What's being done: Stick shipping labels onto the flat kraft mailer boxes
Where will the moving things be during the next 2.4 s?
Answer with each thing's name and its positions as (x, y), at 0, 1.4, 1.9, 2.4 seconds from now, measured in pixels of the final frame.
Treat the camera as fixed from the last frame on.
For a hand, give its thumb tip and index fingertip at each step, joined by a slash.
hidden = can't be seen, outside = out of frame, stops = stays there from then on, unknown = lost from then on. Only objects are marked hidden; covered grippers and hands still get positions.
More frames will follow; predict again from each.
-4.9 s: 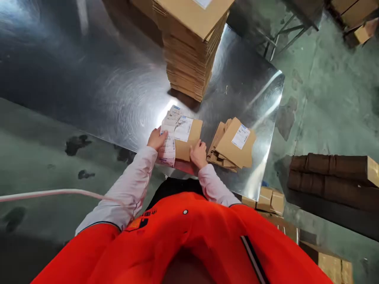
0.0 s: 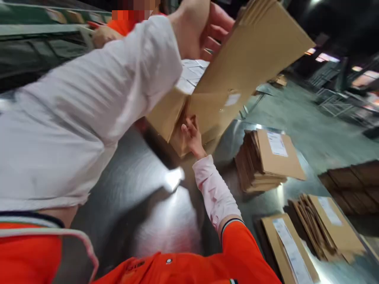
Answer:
large open cardboard box of white packages: (198, 103) (161, 106) (141, 109) (144, 106)
right hand: (184, 124)/(188, 117) (94, 171)/(119, 161) (64, 183)/(90, 186) (168, 138)/(174, 121)

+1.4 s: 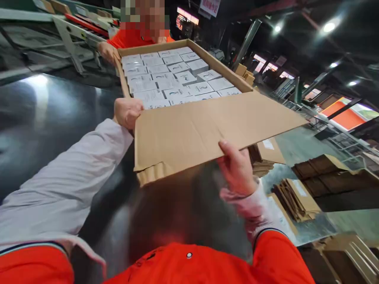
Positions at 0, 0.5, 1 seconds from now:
large open cardboard box of white packages: (187, 110) (161, 112) (160, 109)
right hand: (220, 140)/(221, 138) (151, 163)/(157, 168) (200, 134)/(199, 122)

